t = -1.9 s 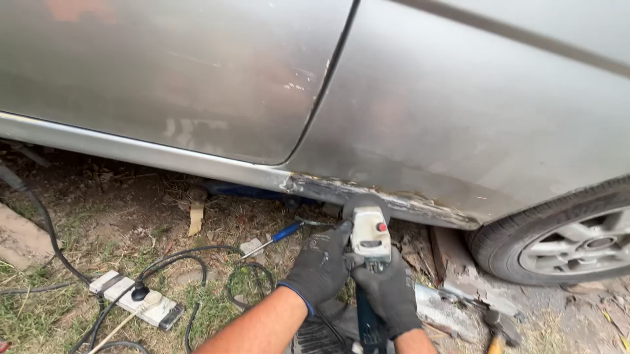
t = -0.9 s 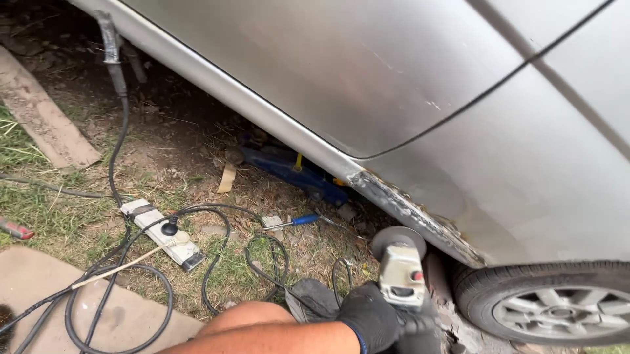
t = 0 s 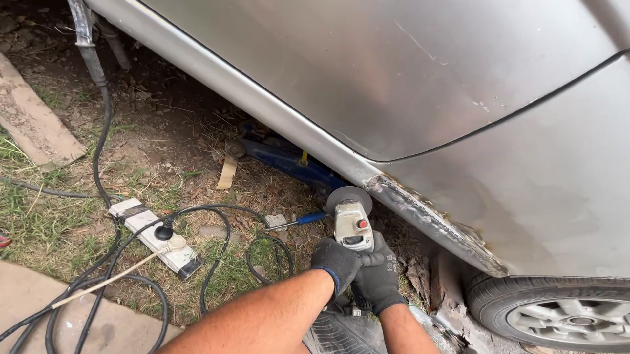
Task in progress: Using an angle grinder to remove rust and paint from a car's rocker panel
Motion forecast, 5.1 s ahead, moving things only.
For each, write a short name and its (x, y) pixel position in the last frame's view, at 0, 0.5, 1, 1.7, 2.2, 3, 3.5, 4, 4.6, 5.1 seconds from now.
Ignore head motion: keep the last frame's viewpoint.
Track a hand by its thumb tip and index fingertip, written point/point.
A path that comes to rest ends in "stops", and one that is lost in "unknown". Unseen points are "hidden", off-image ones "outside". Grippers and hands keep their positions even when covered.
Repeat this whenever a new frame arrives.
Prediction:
corded angle grinder: (353, 238) (355, 236) (352, 238) (346, 232) (350, 234) (357, 236) (367, 239) (361, 237) stops
left hand: (375, 262)/(358, 247) (378, 260)/(363, 243) (377, 262)/(364, 244) (376, 255)/(351, 236) (376, 256)/(352, 235) (385, 262)/(362, 248) (392, 262)/(369, 250) (387, 258)/(371, 243) (388, 265)/(362, 251) (385, 262)/(370, 245)
right hand: (346, 255)/(357, 238) (351, 252)/(362, 235) (352, 257)/(358, 240) (343, 246)/(359, 229) (345, 246)/(363, 228) (357, 255)/(368, 233) (358, 256)/(368, 238) (358, 252)/(366, 236) (353, 263)/(365, 246) (361, 257)/(365, 240)

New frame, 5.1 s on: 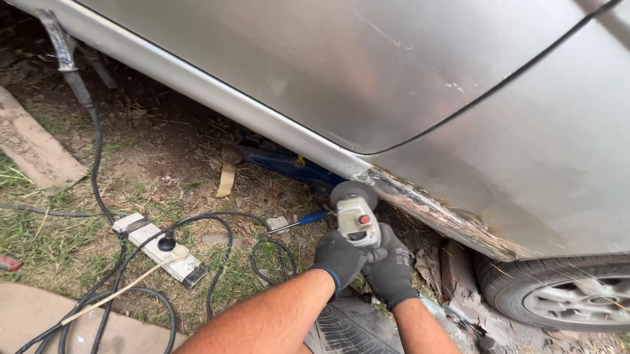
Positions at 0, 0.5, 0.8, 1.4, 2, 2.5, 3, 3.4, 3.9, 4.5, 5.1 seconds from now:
left hand: (384, 256)/(369, 240) (387, 253)/(363, 245) (389, 256)/(366, 243) (390, 253)/(367, 239) (395, 254)/(351, 239) (386, 256)/(361, 243) (381, 259)/(369, 239) (379, 257)/(354, 239) (376, 260)/(361, 246) (374, 251)/(350, 233) (369, 249)/(345, 229)
right hand: (362, 252)/(365, 235) (355, 252)/(370, 232) (361, 255)/(368, 236) (359, 253)/(366, 238) (359, 254)/(369, 234) (361, 260)/(367, 243) (358, 252)/(369, 232) (350, 249)/(362, 228) stops

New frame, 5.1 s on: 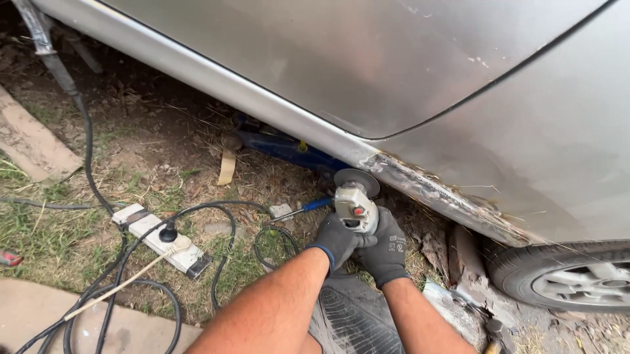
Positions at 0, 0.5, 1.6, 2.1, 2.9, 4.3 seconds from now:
left hand: (375, 235)/(350, 215) (377, 241)/(351, 221) (375, 238)/(347, 217) (389, 228)/(347, 207) (382, 226)/(351, 203) (394, 229)/(352, 207)
right hand: (356, 235)/(371, 212) (353, 231)/(369, 211) (353, 230)/(370, 211) (359, 228)/(373, 207) (354, 224)/(370, 200) (363, 222)/(374, 199)

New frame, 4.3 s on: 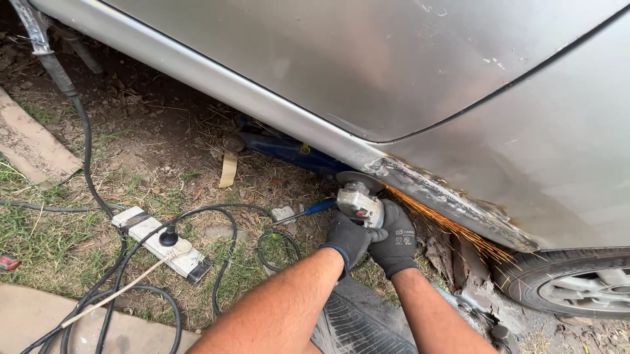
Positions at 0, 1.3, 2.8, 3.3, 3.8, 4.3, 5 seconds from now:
corded angle grinder: (359, 211) (370, 219) (371, 221) (377, 215) (376, 221) (432, 295) (399, 292)
left hand: (398, 233)/(354, 210) (400, 225)/(354, 225) (380, 223)/(359, 232) (384, 225)/(365, 229) (377, 234)/(356, 234) (458, 313)/(405, 291) (446, 318)/(392, 286)
right hand: (366, 225)/(377, 202) (367, 233)/(380, 208) (361, 242)/(375, 221) (363, 243)/(378, 214) (352, 251)/(367, 229) (406, 312)/(411, 285) (388, 277)/(363, 292)

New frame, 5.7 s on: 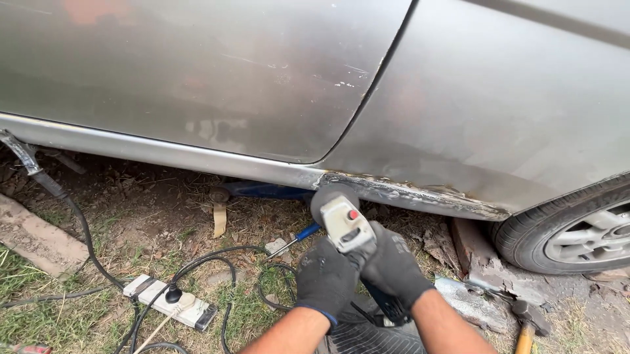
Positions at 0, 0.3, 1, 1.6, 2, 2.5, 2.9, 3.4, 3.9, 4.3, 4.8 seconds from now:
corded angle grinder: (350, 234) (341, 224) stops
left hand: (371, 241)/(343, 248) (359, 232)/(341, 234) (360, 233)/(345, 233) (361, 232)/(347, 235) (362, 234)/(345, 235) (363, 231)/(349, 231) (363, 233)/(351, 232) (362, 234)/(349, 234) (359, 231)/(349, 232) (363, 232)/(350, 232) (364, 231)/(345, 239)
right hand: (344, 254)/(355, 241) (336, 247)/(348, 234) (340, 241)/(351, 233) (342, 242)/(352, 235) (339, 244)/(352, 233) (340, 242)/(353, 233) (339, 245)/(354, 234) (341, 242)/(355, 235) (341, 245)/(353, 235) stops

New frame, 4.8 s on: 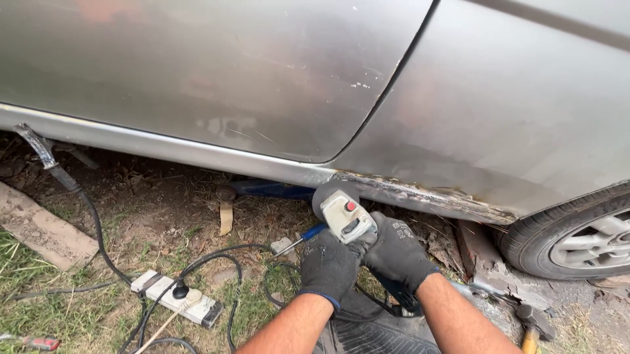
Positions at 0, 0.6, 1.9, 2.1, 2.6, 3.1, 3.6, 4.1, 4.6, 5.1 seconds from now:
left hand: (375, 232)/(354, 240) (373, 232)/(360, 233) (371, 233)/(357, 235) (373, 232)/(361, 232) (368, 233)/(349, 238) (370, 235)/(360, 242) (371, 230)/(361, 245) (377, 230)/(365, 232) stops
right hand: (354, 246)/(363, 235) (351, 245)/(365, 235) (350, 247)/(363, 236) (351, 250)/(366, 236) (349, 246)/(366, 230) (358, 254)/(370, 229) (353, 249)/(370, 227) (358, 248)/(367, 229) (359, 244)/(366, 218) (356, 253)/(368, 232)

